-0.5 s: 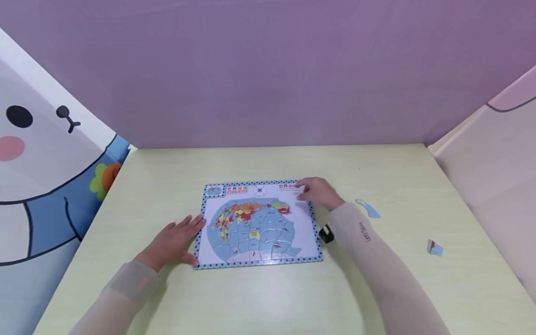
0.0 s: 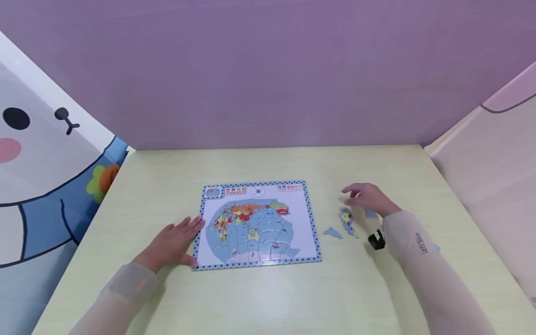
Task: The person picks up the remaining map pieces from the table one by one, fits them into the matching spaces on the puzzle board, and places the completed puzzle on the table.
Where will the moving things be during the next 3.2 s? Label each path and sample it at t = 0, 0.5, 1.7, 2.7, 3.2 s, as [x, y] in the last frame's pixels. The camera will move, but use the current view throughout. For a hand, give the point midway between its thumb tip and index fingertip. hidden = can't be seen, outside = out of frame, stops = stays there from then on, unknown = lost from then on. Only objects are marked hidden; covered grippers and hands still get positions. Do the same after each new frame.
curved blue puzzle piece: [370, 213] hidden [366, 208] [361, 207] [346, 198]
right hand: [341, 198] [346, 222] [368, 214] [365, 212] [350, 199]

